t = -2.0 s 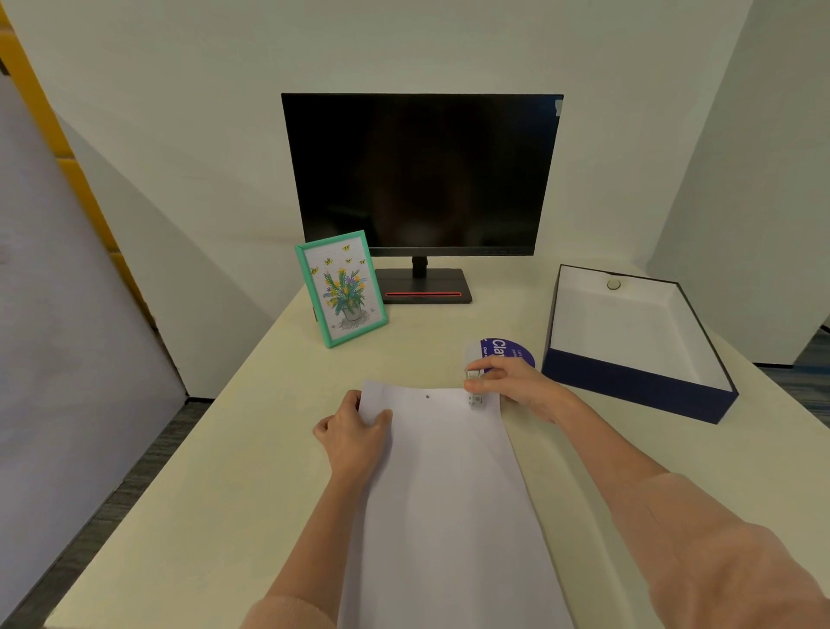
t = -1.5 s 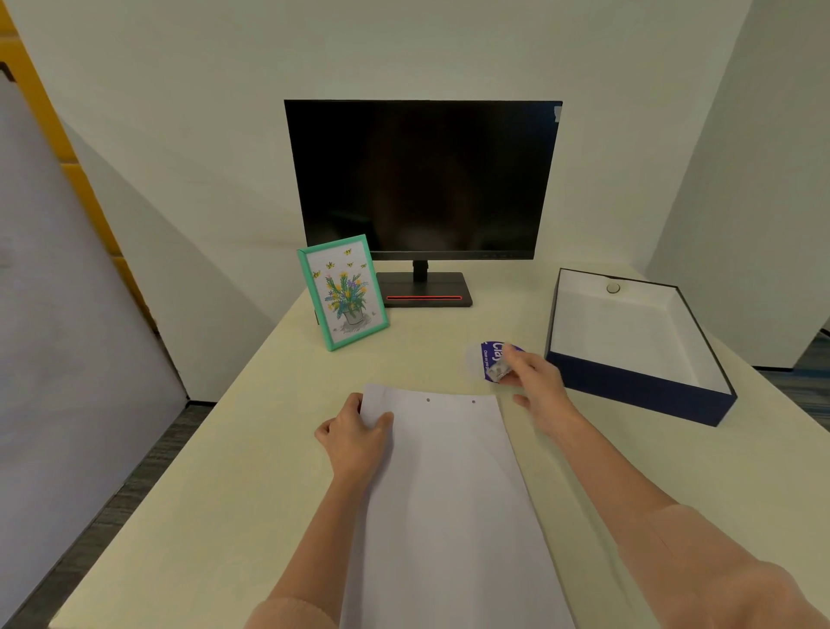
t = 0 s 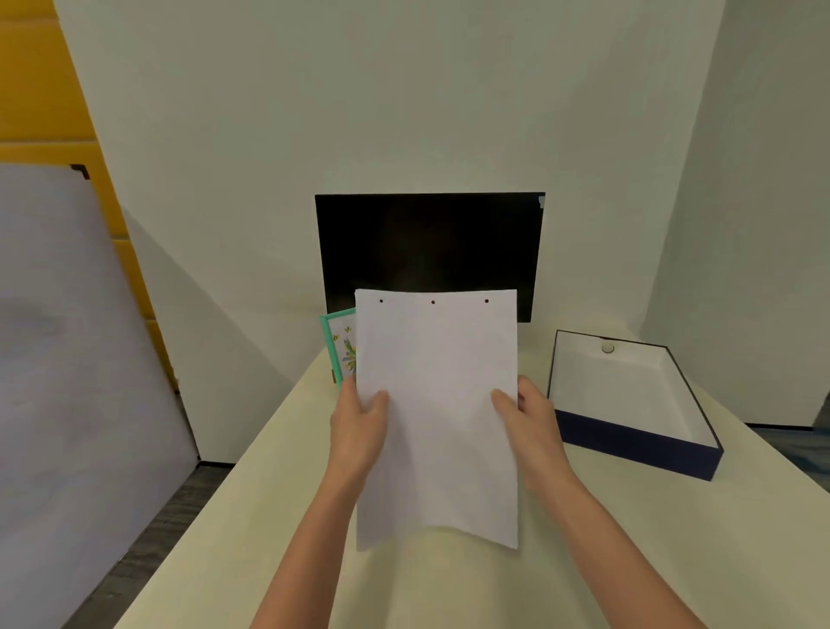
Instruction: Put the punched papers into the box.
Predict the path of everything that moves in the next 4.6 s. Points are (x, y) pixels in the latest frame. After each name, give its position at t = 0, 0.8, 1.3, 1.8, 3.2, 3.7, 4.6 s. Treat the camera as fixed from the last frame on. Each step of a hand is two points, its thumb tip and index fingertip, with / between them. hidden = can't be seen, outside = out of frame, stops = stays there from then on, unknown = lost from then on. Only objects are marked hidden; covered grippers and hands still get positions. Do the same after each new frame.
stack of white papers: (437, 415) (426, 412) (450, 390) (439, 462) (457, 384) (451, 420) (624, 370)
left hand: (380, 391)/(376, 376) (375, 421)/(365, 415) (411, 342)/(406, 331) (357, 416)/(343, 407) (409, 339)/(412, 326) (402, 443)/(396, 426) (568, 379)/(579, 375)
right hand: (493, 394)/(496, 405) (483, 415)/(481, 397) (513, 329)/(500, 320) (520, 447)/(530, 415) (560, 378)/(553, 349) (505, 454)/(509, 415) (690, 393)/(699, 374)

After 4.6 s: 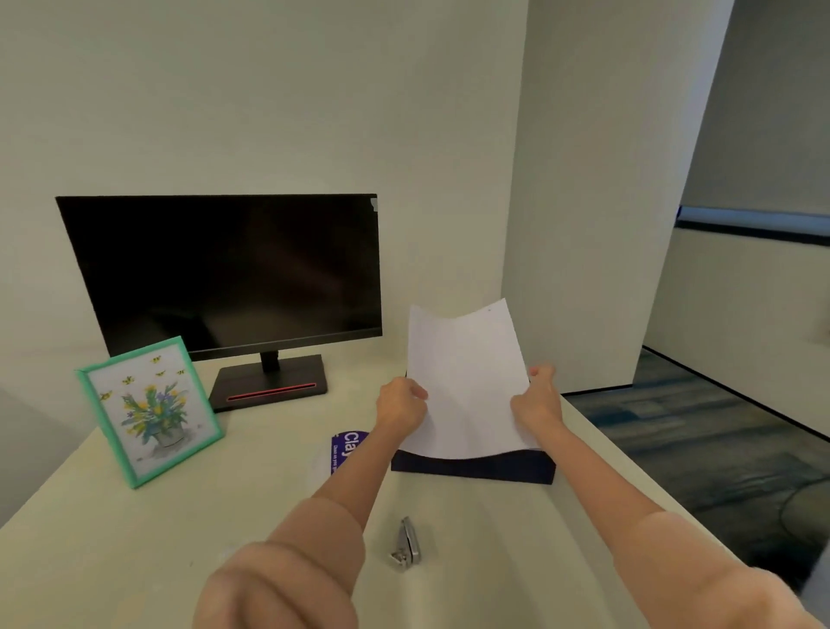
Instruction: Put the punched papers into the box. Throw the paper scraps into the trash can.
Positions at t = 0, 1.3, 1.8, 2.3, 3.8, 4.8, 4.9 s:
stack of white papers: (464, 385) (465, 411) stops
left hand: (411, 404)/(424, 396) (293, 385)/(295, 382) (70, 614)/(75, 587) (76, 613)/(83, 594) outside/(159, 628) outside outside
right hand: (524, 401)/(531, 379) (401, 429)/(397, 420) (326, 567)/(318, 527) (259, 613)/(248, 571) outside/(224, 611) outside outside

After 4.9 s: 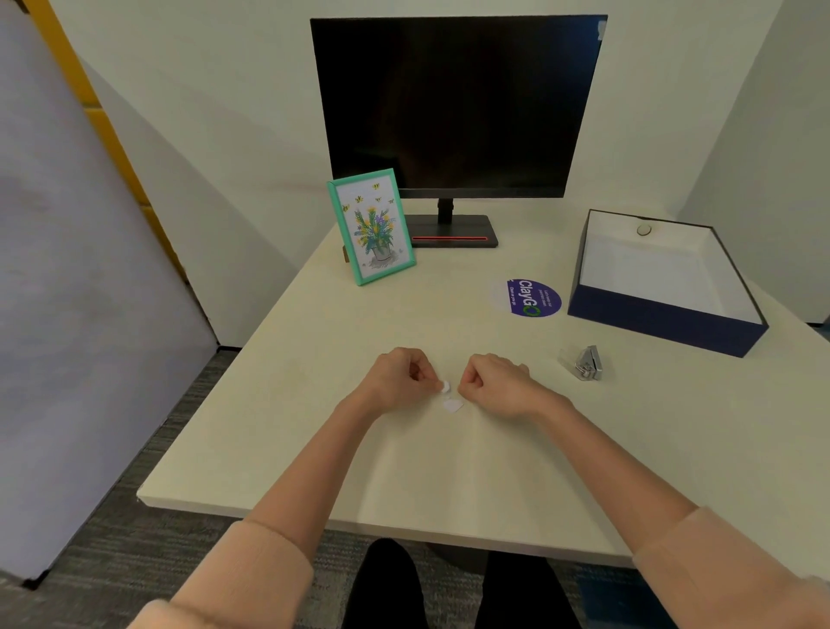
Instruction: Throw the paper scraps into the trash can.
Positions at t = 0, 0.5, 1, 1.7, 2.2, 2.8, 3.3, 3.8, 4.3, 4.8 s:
tiny white paper scrap: (445, 386) (432, 386) (434, 374) outside outside hidden hidden hidden hidden hidden
left hand: (447, 386)/(434, 385) (434, 392)/(426, 385) (437, 379)/(430, 378) outside outside outside outside outside outside outside
right hand: (467, 384)/(467, 387) (454, 388)/(444, 388) (470, 372)/(459, 368) outside outside outside outside outside outside outside

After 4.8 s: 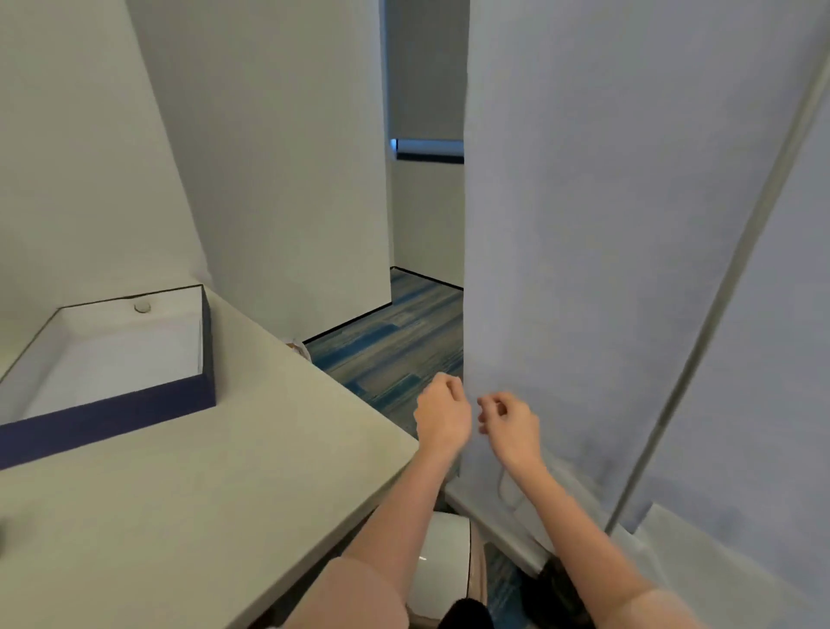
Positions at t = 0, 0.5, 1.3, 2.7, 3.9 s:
left hand: (454, 379)/(460, 387) (122, 179)/(160, 204) outside outside outside
right hand: (483, 399)/(478, 417) (183, 151)/(183, 182) outside outside outside

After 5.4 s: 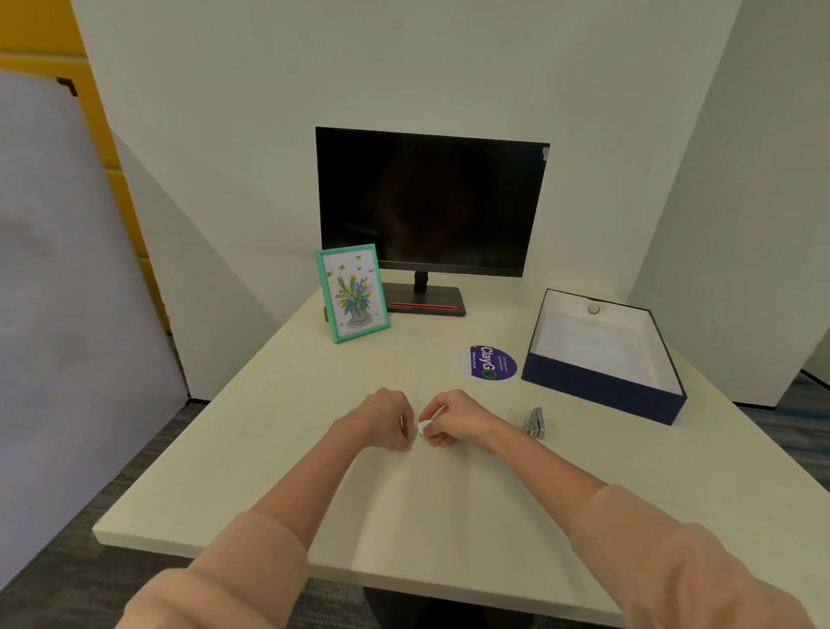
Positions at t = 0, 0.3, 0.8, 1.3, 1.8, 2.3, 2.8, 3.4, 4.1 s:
larger white paper scrap: (424, 427) (426, 426) (426, 424) (440, 423) (438, 426) (438, 428) (450, 417) (693, 440) outside
left hand: (400, 441)/(407, 444) (407, 441)/(414, 443) (385, 427)/(389, 429) (381, 423)/(386, 424) (403, 438)/(411, 440) (410, 435)/(414, 437) (384, 402)/(389, 404) (671, 449)/(675, 453) outside
right hand: (424, 432)/(424, 422) (425, 434)/(423, 422) (429, 432)/(427, 421) (444, 429)/(440, 417) (438, 432)/(436, 420) (441, 437)/(436, 423) (454, 425)/(450, 413) (697, 452)/(689, 434) outside

